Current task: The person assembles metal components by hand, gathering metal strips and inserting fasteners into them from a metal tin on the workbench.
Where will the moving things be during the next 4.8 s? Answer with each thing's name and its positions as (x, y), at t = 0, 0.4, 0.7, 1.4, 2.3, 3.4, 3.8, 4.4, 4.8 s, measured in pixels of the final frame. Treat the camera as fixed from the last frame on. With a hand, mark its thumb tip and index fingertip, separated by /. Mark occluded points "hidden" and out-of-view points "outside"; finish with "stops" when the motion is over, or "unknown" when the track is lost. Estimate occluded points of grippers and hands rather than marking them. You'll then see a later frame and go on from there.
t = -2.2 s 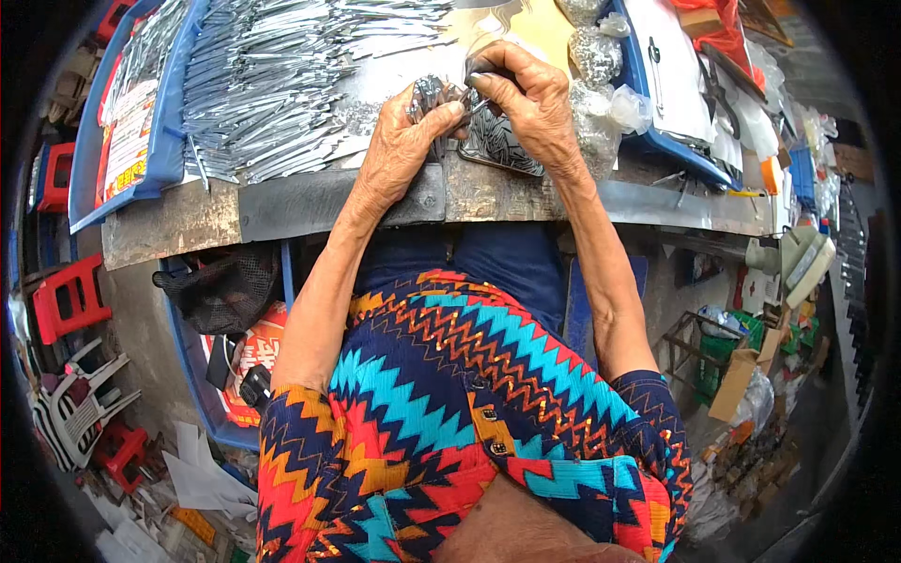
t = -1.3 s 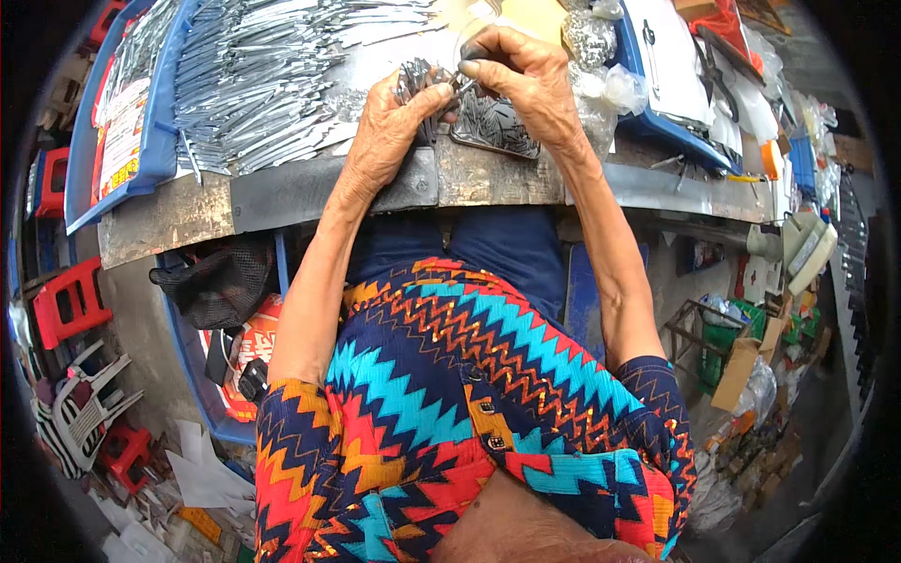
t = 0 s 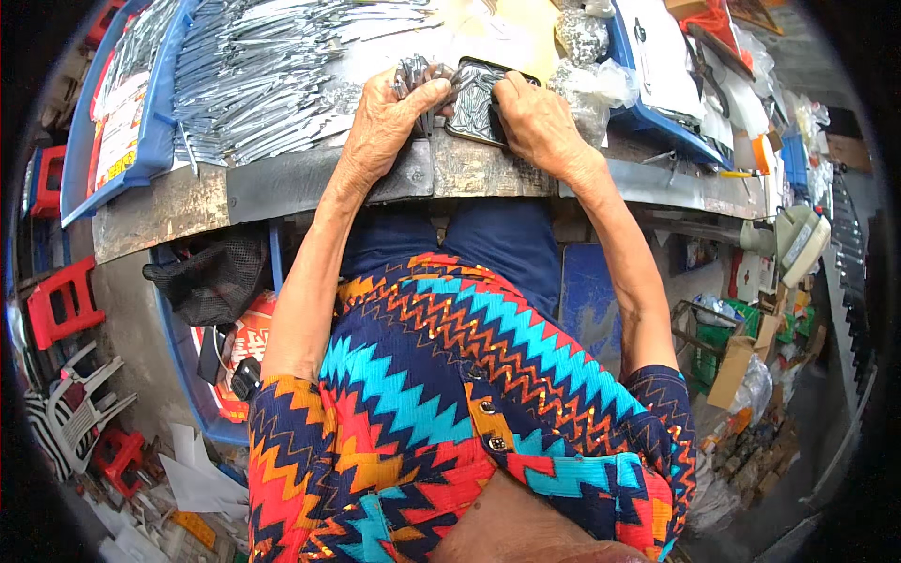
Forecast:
bundle of metal strips: (415, 77) (420, 81) (420, 78) (422, 80) (424, 80) (420, 80) (418, 79) (402, 78) (394, 79)
thin metal strip: hidden hidden hidden hidden hidden hidden hidden (444, 98) (434, 20)
left hand: (446, 82)/(450, 84) (449, 91)/(450, 87) (447, 85)/(452, 81) (454, 93)/(451, 91) (465, 97)/(460, 91) (465, 105)/(458, 89) (462, 100)/(456, 85) (441, 85)/(441, 78) (427, 82)/(428, 77)
right hand: (503, 111)/(505, 96) (513, 114)/(511, 96) (512, 88)/(520, 80) (435, 41)/(435, 38) (447, 58)/(446, 43) (459, 73)/(464, 61) (460, 73)/(468, 53) (470, 75)/(473, 70) outside

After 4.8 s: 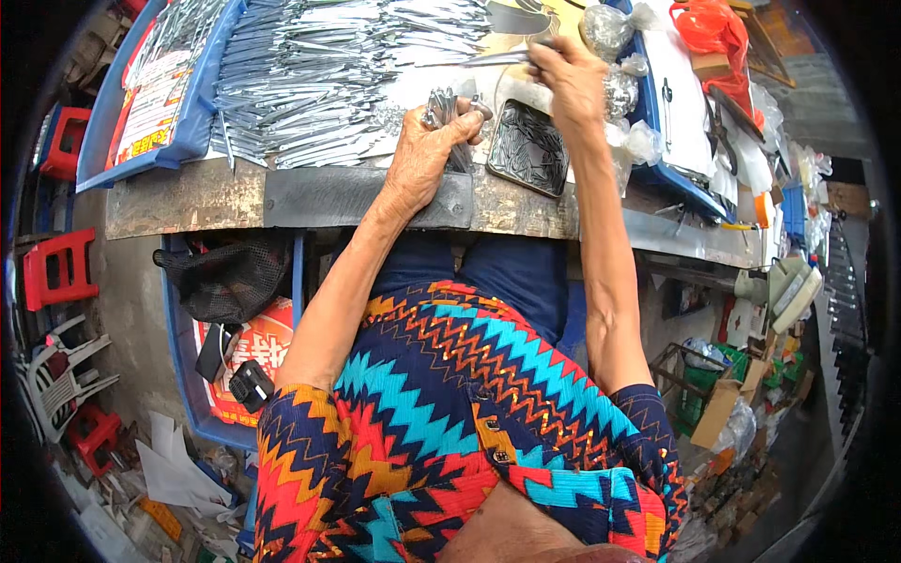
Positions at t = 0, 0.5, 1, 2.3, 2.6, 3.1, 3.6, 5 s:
bundle of metal strips: (443, 111) (454, 118) (460, 121) (483, 134) (495, 133) (504, 117) (502, 144) (508, 132)
thin metal strip: (486, 59) (488, 89) hidden hidden hidden hidden hidden hidden
left hand: (475, 120)/(474, 114) (490, 132)/(493, 118) (494, 141)/(499, 132) (514, 144)/(509, 144) (507, 147)/(509, 130) (505, 126)/(505, 93) (505, 159)/(496, 129) (489, 148)/(496, 125)
right hand: (532, 45)/(531, 45) (495, 66)/(488, 66) (510, 122)/(512, 116) (518, 164)/(524, 163) (504, 154)/(512, 134) (525, 148)/(536, 128) (500, 164)/(514, 150) (530, 139)/(542, 134)

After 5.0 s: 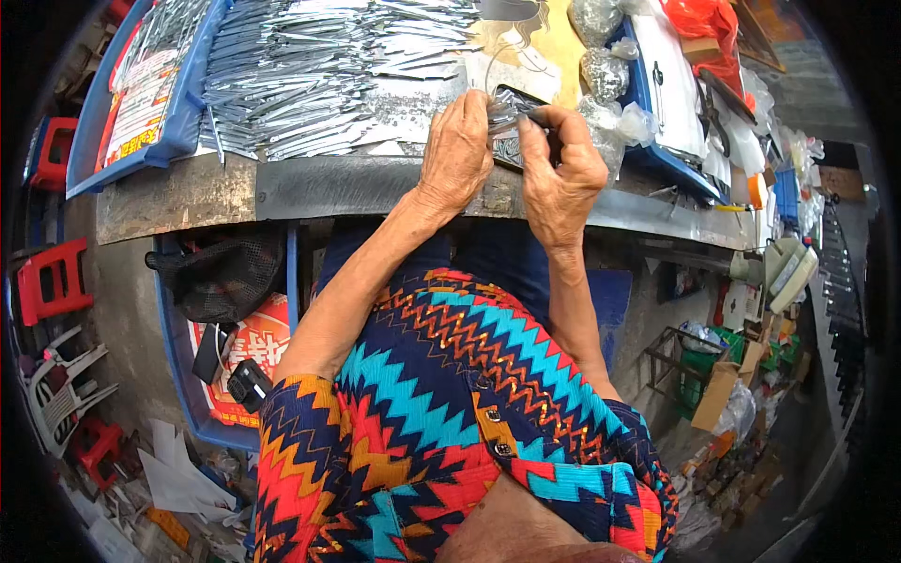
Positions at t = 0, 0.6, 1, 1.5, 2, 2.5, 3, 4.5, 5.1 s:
bundle of metal strips: (500, 115) (449, 85) (439, 104) (446, 80) (475, 98) (463, 82) (443, 101) (448, 102) (453, 110)
thin metal strip: (508, 122) (530, 81) (472, 93) hidden hidden hidden hidden hidden hidden
thin metal strip: hidden hidden hidden hidden hidden (505, 25) (470, 95) hidden hidden
left hand: (482, 132)/(487, 109) (479, 96)/(476, 90) (446, 80)/(475, 70) (471, 93)/(473, 86) (492, 112)/(496, 81) (485, 98)/(484, 97) (451, 83)/(460, 77) (478, 114)/(479, 107) (479, 124)/(482, 107)
right hand: (523, 121)/(534, 115) (574, 94)/(572, 95) (504, 127)/(512, 115) (501, 123)/(508, 112) (488, 86)/(480, 69) (549, 2)/outside (488, 128)/(496, 114) (556, 151)/(558, 141) (527, 142)/(535, 136)

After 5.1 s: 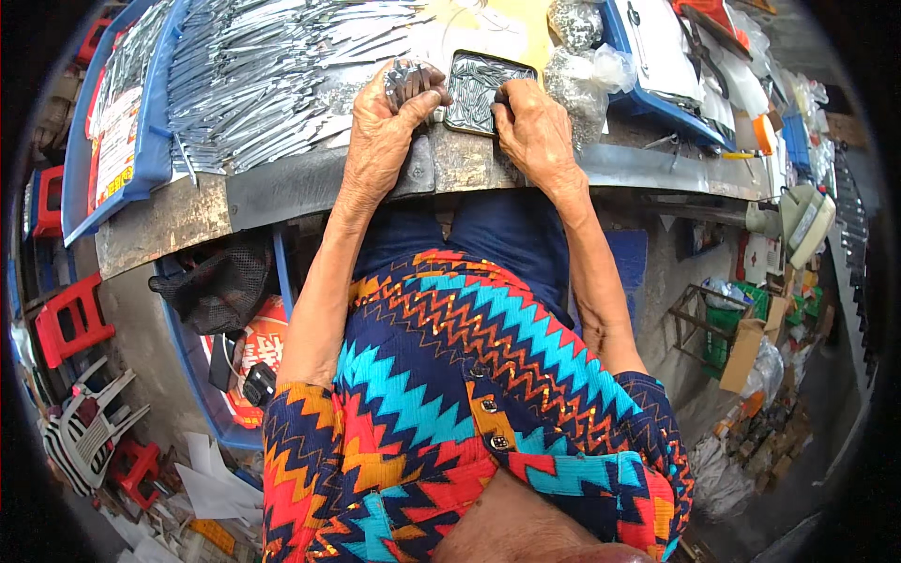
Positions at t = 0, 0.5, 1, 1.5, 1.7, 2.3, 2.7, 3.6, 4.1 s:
bundle of metal strips: (407, 86) (421, 85) (416, 82) (425, 87) (423, 86) (430, 88) (433, 87) stops
left hand: (436, 95)/(438, 77) (450, 98)/(450, 82) (448, 92)/(440, 81) (449, 96)/(447, 90) (452, 97)/(450, 90) (451, 100)/(449, 98) (455, 102)/(450, 87) (460, 102)/(459, 90) (462, 102)/(457, 102)
right hand: (500, 106)/(508, 98) (503, 104)/(509, 93) (496, 88)/(483, 80) (474, 47)/(460, 49) (464, 50)/(455, 58) (460, 62)/(463, 62) (464, 66)/(471, 66) (475, 62)/(476, 70) (472, 74)/(488, 78)

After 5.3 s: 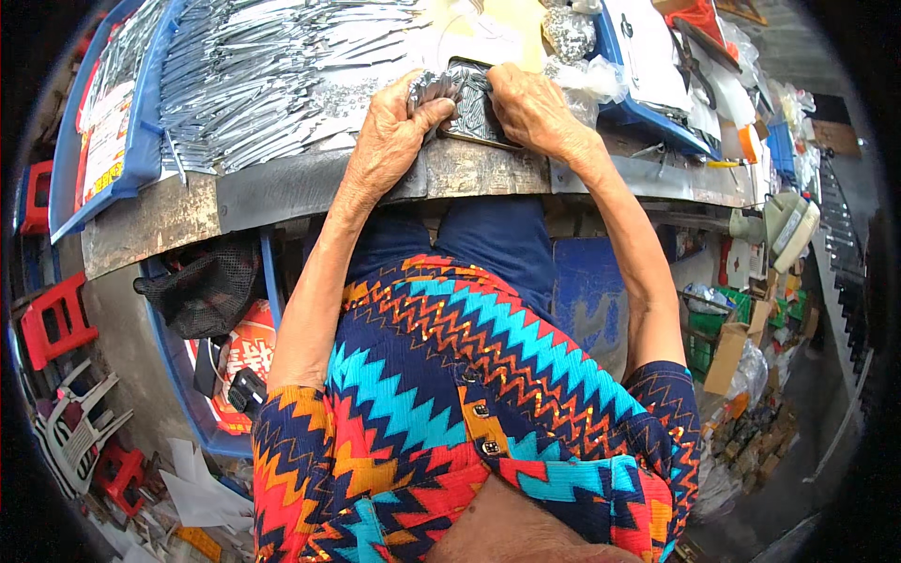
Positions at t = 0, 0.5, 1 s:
right hand: (497, 96)/(500, 87) (505, 76)/(506, 76) (487, 52)/(472, 53)

